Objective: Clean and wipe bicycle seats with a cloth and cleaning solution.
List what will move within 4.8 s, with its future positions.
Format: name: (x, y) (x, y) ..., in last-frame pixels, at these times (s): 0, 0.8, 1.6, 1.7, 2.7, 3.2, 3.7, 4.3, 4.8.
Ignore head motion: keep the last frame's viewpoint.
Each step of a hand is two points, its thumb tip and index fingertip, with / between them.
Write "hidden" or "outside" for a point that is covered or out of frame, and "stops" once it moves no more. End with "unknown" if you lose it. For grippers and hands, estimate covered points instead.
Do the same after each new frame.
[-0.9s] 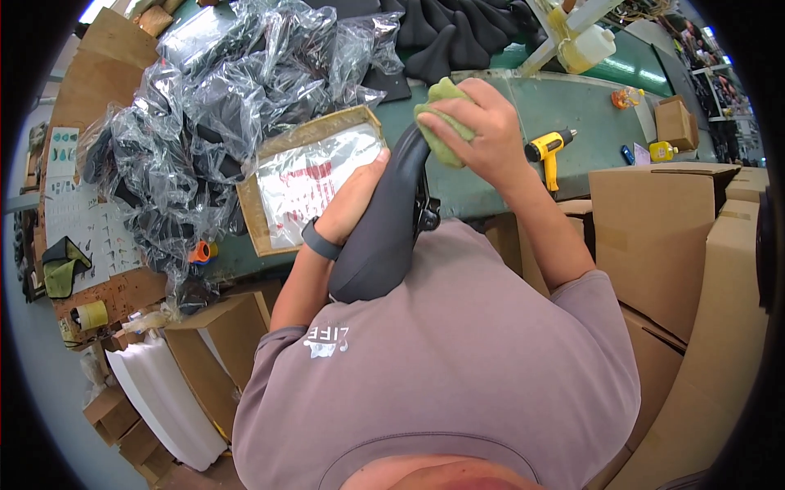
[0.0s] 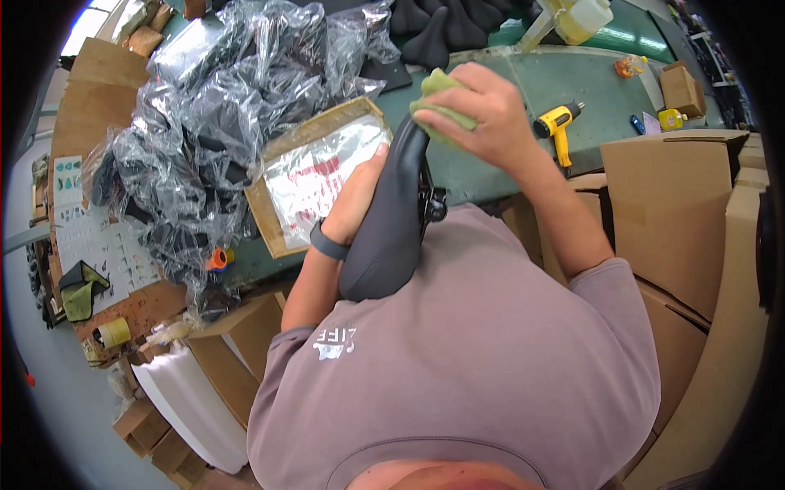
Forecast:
black bicycle seat: (392, 218) (388, 224) (390, 176) (390, 177) (387, 171) (384, 177) (397, 143) (415, 168) (416, 169)
green cleaning cloth: (442, 107) (404, 154) (504, 151) (503, 150) (509, 58) (439, 98) (450, 102) (468, 139) (448, 137)
left hand: (382, 144)/(412, 169) (389, 141)/(411, 162) (370, 117)/(399, 114) (368, 118)/(399, 116) (363, 121)/(376, 92) (376, 118)/(375, 91) (381, 111)/(368, 69) (367, 153)/(398, 130) (414, 225)/(412, 115)
right hand: (420, 141)/(425, 124) (394, 163)/(404, 151) (533, 104)/(497, 104) (535, 103)/(497, 103) (492, 25)/(495, 18) (409, 65)/(421, 45) (472, 38)/(440, 30) (475, 94)/(458, 83) (432, 162)/(426, 140)

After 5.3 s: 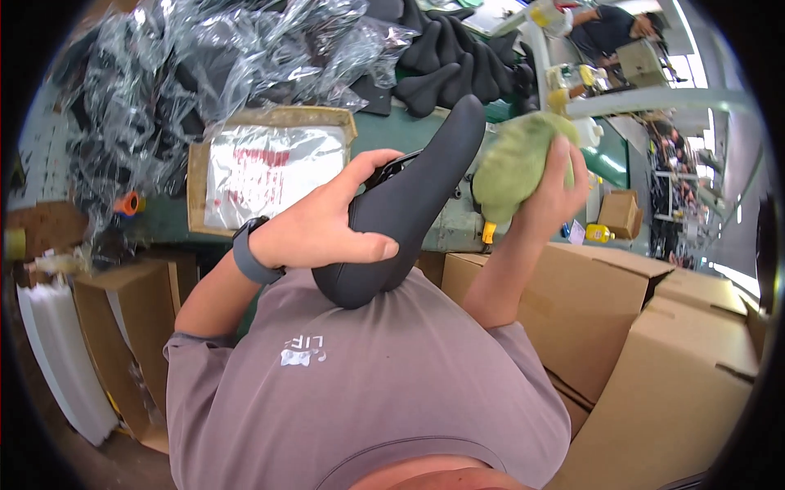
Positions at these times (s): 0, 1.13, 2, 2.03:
black bicycle seat: (399, 211) (377, 214) (353, 216) (347, 211)
green cleaning cloth: (518, 165) (422, 142) (456, 158) (455, 168)
left hand: (392, 251)/(400, 157) (377, 252)/(373, 159) (308, 279)/(344, 170) (304, 270)/(342, 166)
right hand: (551, 137)/(550, 129) (412, 157)/(420, 146) (464, 120)/(465, 121) (463, 130)/(463, 131)

